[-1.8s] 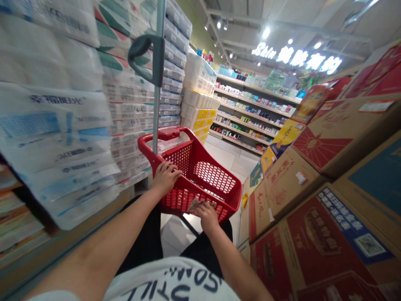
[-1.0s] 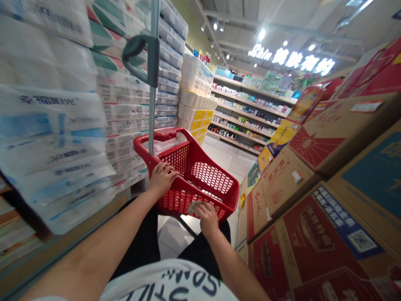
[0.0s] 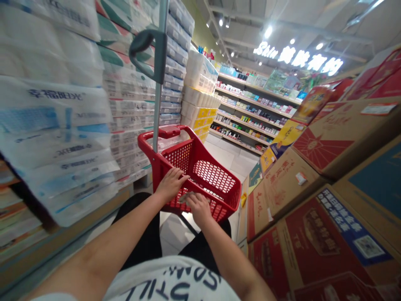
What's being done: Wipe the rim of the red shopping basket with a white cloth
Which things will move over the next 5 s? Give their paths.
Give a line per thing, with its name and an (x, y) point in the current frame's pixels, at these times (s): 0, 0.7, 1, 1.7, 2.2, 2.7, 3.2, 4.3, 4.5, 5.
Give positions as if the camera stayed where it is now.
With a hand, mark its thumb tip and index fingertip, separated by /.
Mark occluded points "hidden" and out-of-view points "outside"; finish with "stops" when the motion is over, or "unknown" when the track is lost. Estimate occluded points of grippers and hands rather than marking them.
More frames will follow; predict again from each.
white cloth: (185, 198) (186, 203) (190, 208) (186, 209) (180, 198) (186, 208) (201, 213) (197, 209) (193, 208) (181, 198)
left hand: (182, 182)/(190, 177) (183, 181)/(190, 177) (182, 181)/(190, 177) (181, 181)/(190, 177) (181, 182)/(190, 177) (181, 181)/(190, 177) (181, 181)/(190, 177) (183, 180)/(190, 176) (180, 179)/(189, 174) (171, 175)/(179, 168)
right hand: (189, 203)/(185, 198) (191, 207)/(188, 203) (194, 212)/(189, 208) (193, 209)/(188, 204) (187, 206)/(182, 201) (191, 209)/(189, 205) (202, 213)/(198, 211) (206, 212)/(201, 206) (201, 207)/(196, 201) (184, 199)/(182, 195)

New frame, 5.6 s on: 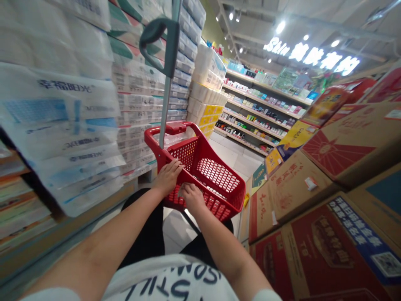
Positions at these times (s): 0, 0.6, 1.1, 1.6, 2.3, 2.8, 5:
red shopping basket cart: (199, 176) (199, 175) (198, 175) (198, 174) (200, 174) (202, 178) (213, 171)
white cloth: (182, 191) (184, 204) (181, 196) (193, 187) (205, 191) (190, 191) hidden
left hand: (176, 176)/(185, 167) (175, 175)/(184, 167) (176, 175)/(184, 167) (174, 175)/(184, 167) (172, 172)/(184, 161) (172, 167)/(179, 156) unknown
right hand: (181, 193)/(180, 189) (185, 205)/(183, 203) (185, 197)/(182, 192) (204, 192)/(196, 183) (216, 202)/(212, 189) (197, 204)/(195, 189) (216, 193)/(215, 186)

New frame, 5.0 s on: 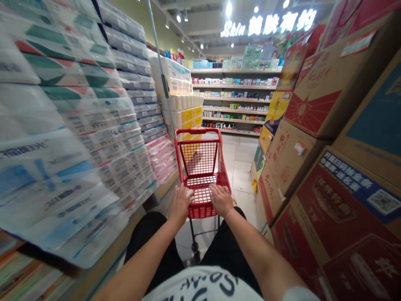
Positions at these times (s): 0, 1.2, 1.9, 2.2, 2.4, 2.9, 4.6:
white cloth: hidden (202, 200) (203, 201) (202, 202) (200, 201) (203, 197) (196, 207)
right hand: (212, 193)/(210, 186) (209, 196)/(210, 199) (208, 200)/(209, 202) (207, 200)/(208, 202) (205, 200)/(206, 202) (206, 194)/(201, 195) (200, 210)/(192, 205)

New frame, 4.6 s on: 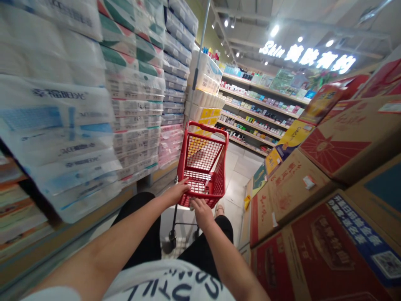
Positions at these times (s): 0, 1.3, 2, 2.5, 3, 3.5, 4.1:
white cloth: (192, 203) (194, 207) (204, 211) (205, 208) (200, 210) stops
right hand: (195, 207)/(189, 200) (198, 212)/(191, 205) (209, 214)/(203, 208) (211, 214)/(206, 207) (205, 215)/(200, 207) (206, 215)/(202, 206) (204, 213)/(202, 206)

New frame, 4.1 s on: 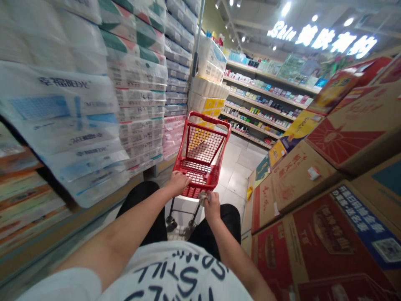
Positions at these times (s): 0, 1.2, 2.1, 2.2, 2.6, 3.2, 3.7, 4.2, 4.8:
white cloth: (204, 197) (210, 196) (200, 197) (198, 199) (195, 202) (192, 202) (188, 202) (196, 199) (205, 191)
right hand: (208, 200)/(206, 194) (213, 195)/(215, 191) (205, 193)/(205, 196) (202, 195)/(203, 197) (198, 199)/(197, 195) (195, 199)/(192, 193) (191, 199)/(186, 193) (197, 202)/(194, 199) (208, 193)/(204, 185)

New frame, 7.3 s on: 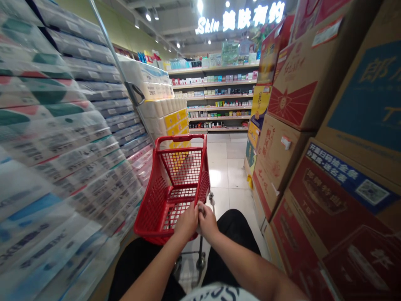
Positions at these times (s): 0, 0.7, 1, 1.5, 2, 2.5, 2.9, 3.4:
red shopping basket cart: (179, 189) (179, 185) (177, 185) (175, 190) (178, 200) (180, 201) (179, 201) (177, 201)
white cloth: (200, 209) (194, 199) (192, 204) (191, 207) (194, 213) (197, 207) (189, 220) (188, 236)
left hand: (197, 208)/(196, 205) (189, 214)/(191, 205) (183, 221)/(189, 207) (175, 231)/(183, 217) (179, 228)/(181, 219) (182, 224)/(184, 224) (177, 219)/(182, 231) (176, 219)/(183, 232)
right hand: (200, 212)/(197, 204) (193, 207)/(194, 194) (193, 211)/(190, 200) (191, 208)/(188, 199) (193, 214)/(191, 209) (197, 210)/(194, 200) (190, 224)/(188, 215) (188, 242)/(185, 237)

